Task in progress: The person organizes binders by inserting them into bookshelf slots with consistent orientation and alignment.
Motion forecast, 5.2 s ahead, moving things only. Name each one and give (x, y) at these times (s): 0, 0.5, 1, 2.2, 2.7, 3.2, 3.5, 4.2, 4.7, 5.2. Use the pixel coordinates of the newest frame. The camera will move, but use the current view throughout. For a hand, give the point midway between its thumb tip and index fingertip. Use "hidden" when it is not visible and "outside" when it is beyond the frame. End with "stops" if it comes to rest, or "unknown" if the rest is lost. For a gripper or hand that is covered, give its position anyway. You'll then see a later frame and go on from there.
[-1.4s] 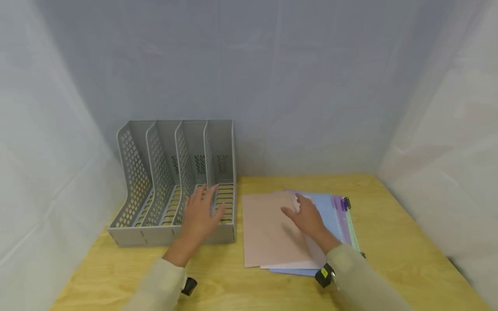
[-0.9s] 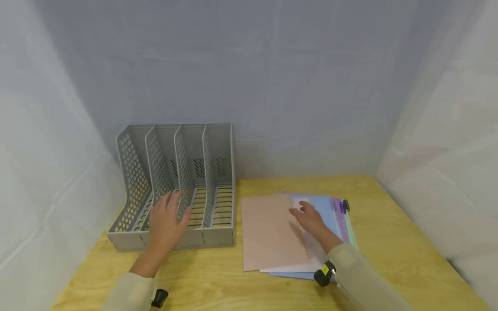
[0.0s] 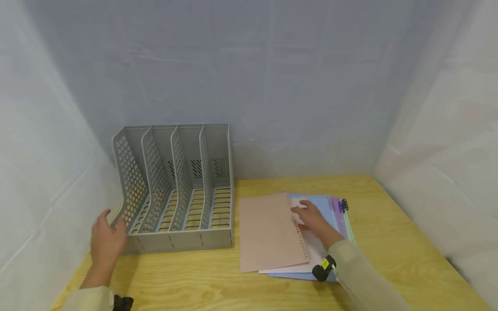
peach-pink ring binder notebook: (270, 232) (264, 233) (264, 232) (265, 225) (271, 206) (280, 178) (279, 165) (237, 158) (229, 163) (235, 161)
left hand: (111, 211) (106, 223) (105, 224) stops
right hand: (288, 203) (288, 205) (283, 208) (275, 207) (285, 194) (290, 184) (286, 184) (245, 180) (238, 181) (243, 180)

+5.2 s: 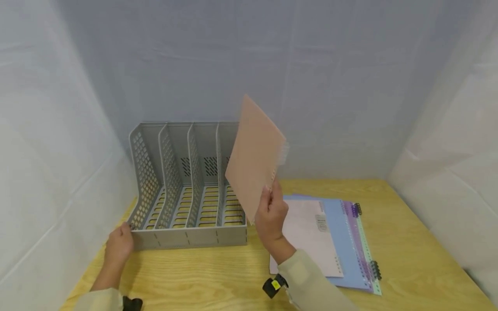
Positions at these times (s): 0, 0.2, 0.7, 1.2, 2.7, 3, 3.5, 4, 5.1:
peach-pink ring binder notebook: (255, 159) (251, 159) (243, 159) (243, 159) (242, 160) (240, 160) (237, 163) (239, 165) (237, 167)
right hand: (262, 178) (260, 176) (249, 172) (248, 169) (240, 176) (236, 175) (234, 178) (237, 180) (232, 185)

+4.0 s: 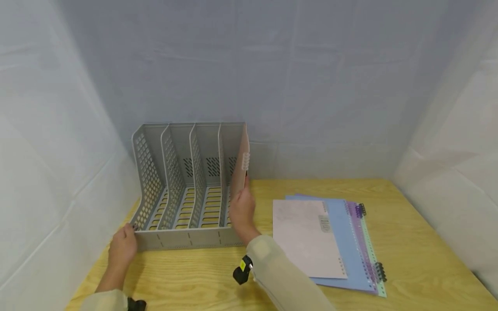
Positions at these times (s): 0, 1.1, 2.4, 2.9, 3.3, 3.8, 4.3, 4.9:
right hand: (239, 181) (234, 185) (231, 187) (241, 200) (256, 214) (277, 222) (299, 220) (312, 220)

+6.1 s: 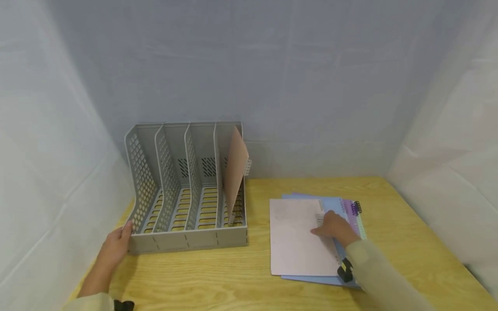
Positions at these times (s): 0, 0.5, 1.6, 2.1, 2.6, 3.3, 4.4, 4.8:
pale lilac-pink ring binder notebook: (303, 237) (303, 234) (300, 231) (298, 229) (297, 223) (291, 211) (272, 176) (263, 167)
right hand: (313, 222) (313, 225) (306, 210) (306, 208) (306, 202) (304, 199) (279, 185) (267, 179)

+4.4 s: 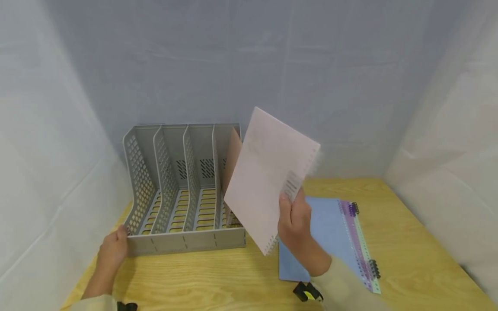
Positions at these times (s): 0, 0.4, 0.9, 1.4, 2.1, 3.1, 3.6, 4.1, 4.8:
pale lilac-pink ring binder notebook: (270, 177) (261, 168) (247, 164) (238, 163) (231, 158) (231, 161) (230, 165) (232, 168) (235, 174)
right hand: (278, 187) (265, 180) (249, 173) (240, 170) (230, 163) (226, 173) (226, 178) (226, 180) (228, 196)

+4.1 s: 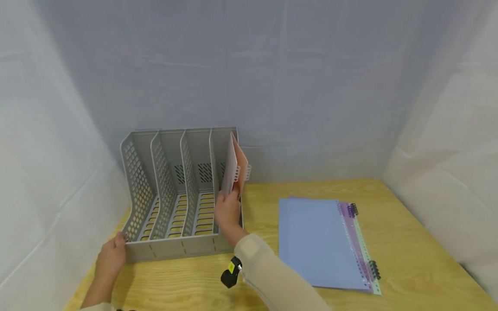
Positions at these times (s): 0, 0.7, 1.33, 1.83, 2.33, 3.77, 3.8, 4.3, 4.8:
right hand: (224, 184) (226, 200) (234, 210) (251, 217) (279, 222) (332, 213) (332, 213) (335, 214) (334, 216)

